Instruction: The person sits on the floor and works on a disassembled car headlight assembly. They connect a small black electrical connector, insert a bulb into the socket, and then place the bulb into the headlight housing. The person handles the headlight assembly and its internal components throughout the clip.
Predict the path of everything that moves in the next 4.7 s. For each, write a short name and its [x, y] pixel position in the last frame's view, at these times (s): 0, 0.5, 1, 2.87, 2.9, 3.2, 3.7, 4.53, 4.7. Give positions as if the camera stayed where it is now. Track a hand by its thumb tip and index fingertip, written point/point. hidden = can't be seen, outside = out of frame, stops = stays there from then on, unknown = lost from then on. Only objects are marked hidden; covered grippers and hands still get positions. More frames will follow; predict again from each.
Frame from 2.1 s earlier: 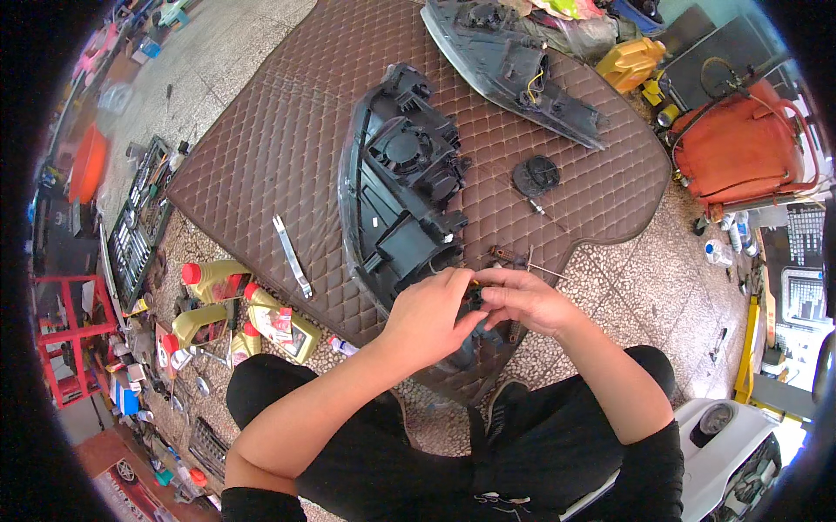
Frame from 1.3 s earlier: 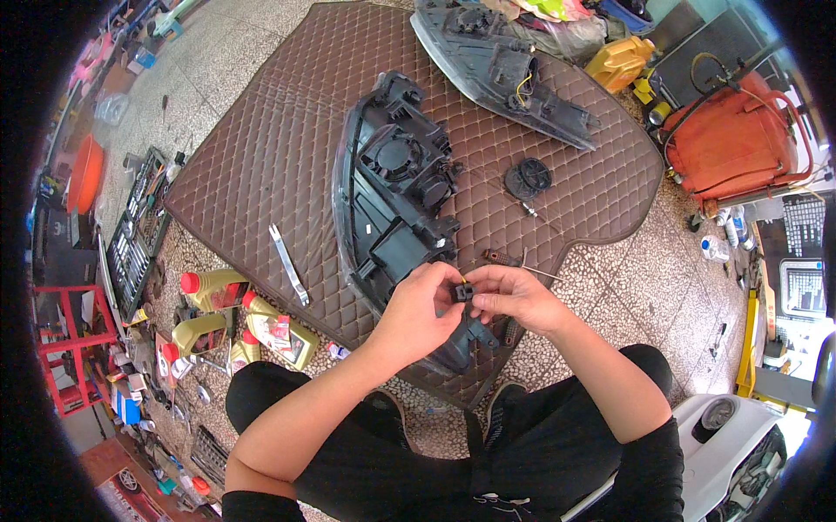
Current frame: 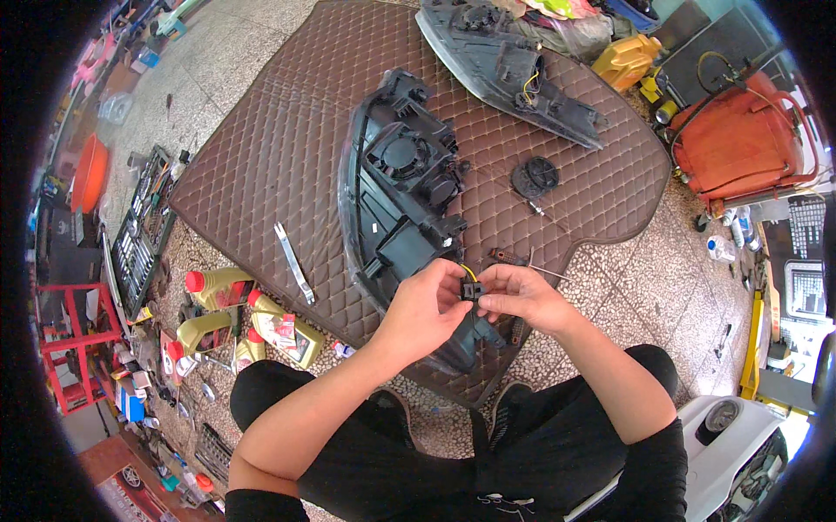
black connector with yellow wires: [472, 290] [471, 293] [464, 295] [473, 299] [473, 299] [472, 298] [476, 301] [478, 308] [479, 308]
left hand: [467, 306]/[460, 276] [467, 308]/[461, 278] [461, 307]/[458, 276] [468, 304]/[466, 293] [469, 303]/[467, 293] [456, 276]/[467, 285] [474, 286]/[473, 296] [479, 302]/[475, 305] [477, 305]/[474, 307]
right hand: [482, 301]/[473, 288] [479, 309]/[469, 284] [470, 313]/[476, 292] [472, 308]/[465, 304] [472, 307]/[466, 303] [481, 296]/[472, 304] [487, 290]/[475, 310] [483, 308]/[472, 313] [479, 312]/[470, 316]

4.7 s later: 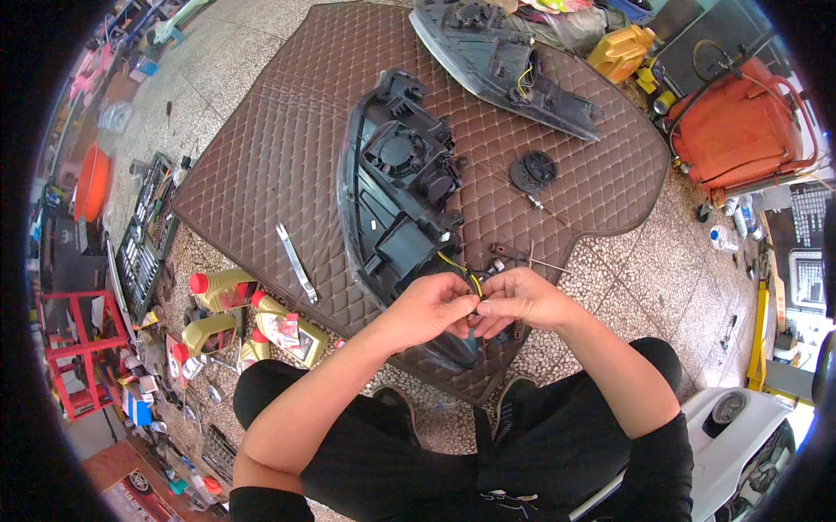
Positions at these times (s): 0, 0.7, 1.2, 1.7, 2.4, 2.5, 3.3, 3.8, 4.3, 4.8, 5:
black connector with yellow wires: [478, 301] [476, 303] [448, 286] [453, 291] [461, 299] [466, 292] [488, 269] stops
left hand: [476, 299]/[473, 301] [465, 301]/[471, 298] [435, 297]/[457, 282] [439, 301]/[460, 287] [442, 310]/[460, 291] [444, 306]/[461, 289] [465, 348]/[468, 342] [457, 372]/[464, 365] [465, 376]/[464, 373] [473, 361]/[465, 358] [473, 360]/[466, 357]
right hand: [477, 305]/[469, 310] [479, 310]/[471, 307] [488, 299]/[473, 279] [482, 293]/[474, 291] [469, 317]/[458, 283] [470, 309]/[463, 274] [486, 287]/[483, 253] stops

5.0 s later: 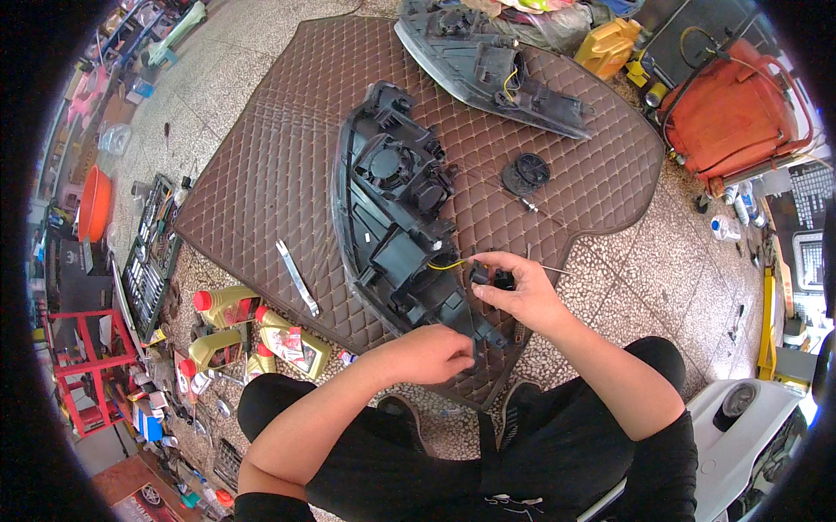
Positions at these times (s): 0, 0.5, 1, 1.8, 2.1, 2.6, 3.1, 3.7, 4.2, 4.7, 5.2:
left hand: [469, 366]/[463, 363] [467, 366]/[462, 362] [464, 367]/[462, 363] [468, 371]/[463, 366] [468, 373]/[461, 367] [467, 373]/[461, 367] [455, 373]/[455, 376] [481, 370]/[481, 370] [484, 373]/[481, 372] [487, 380]/[478, 380] [483, 383]/[467, 383]

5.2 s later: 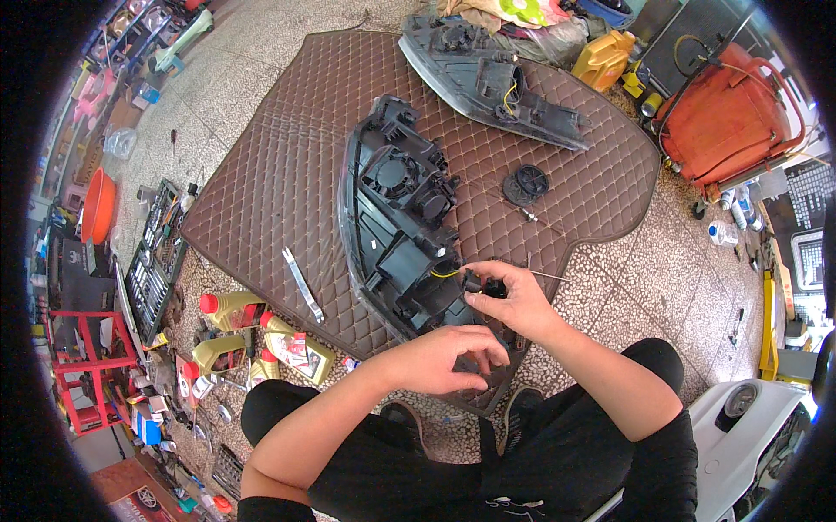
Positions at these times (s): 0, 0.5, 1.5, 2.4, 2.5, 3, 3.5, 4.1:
left hand: [486, 381]/[471, 382] [450, 382]/[446, 387] [491, 357]/[488, 354] [485, 371]/[482, 355] [484, 371]/[481, 356] [478, 360]/[477, 348] [471, 336]/[472, 324] [457, 306]/[454, 289]
right hand: [468, 300]/[464, 270] [467, 301]/[463, 273] [469, 302]/[463, 273] [469, 299]/[465, 269] [470, 298]/[465, 271] [473, 301]/[459, 275] [481, 296]/[464, 270] [480, 284]/[461, 263]

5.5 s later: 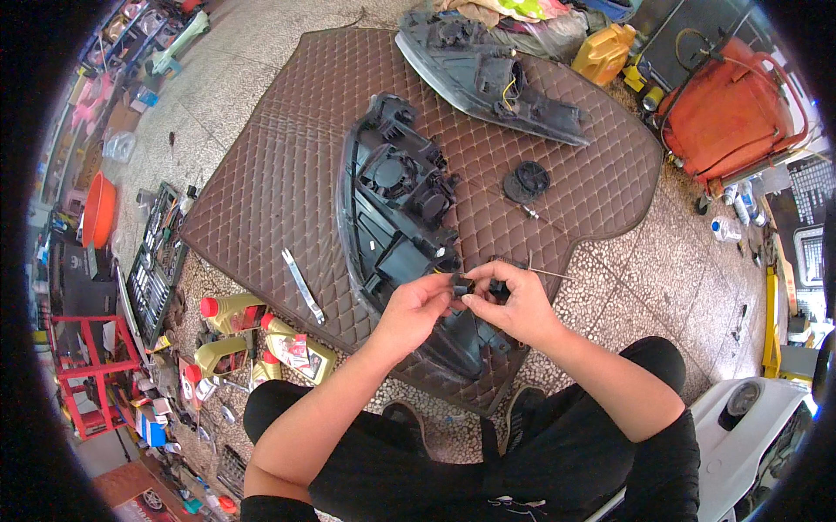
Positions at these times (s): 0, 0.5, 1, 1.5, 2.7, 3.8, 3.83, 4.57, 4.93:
black connector with yellow wires: [461, 286] [461, 286] [463, 299] [461, 305] [471, 293] stops
small black bulb socket: [499, 290] [497, 290] [491, 296] [488, 304] [494, 294] stops
left hand: [447, 297]/[460, 280] [452, 299]/[465, 285] [455, 312]/[454, 323] [452, 319]/[453, 329] [448, 304]/[459, 288] [450, 286]/[456, 292] stops
right hand: [466, 299]/[470, 280] [465, 300]/[470, 282] [466, 312]/[472, 292] [465, 320]/[471, 299] [478, 303]/[477, 283] [474, 307]/[470, 287] stops

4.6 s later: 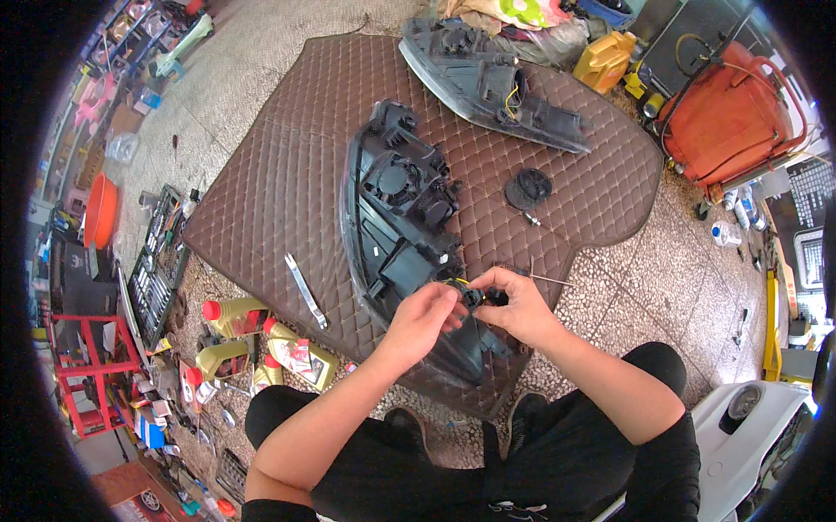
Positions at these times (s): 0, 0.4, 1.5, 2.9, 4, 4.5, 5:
left hand: [451, 292]/[461, 300] [451, 293]/[461, 300] [450, 293]/[459, 296] [467, 350]/[460, 345] [460, 364]/[451, 351] stops

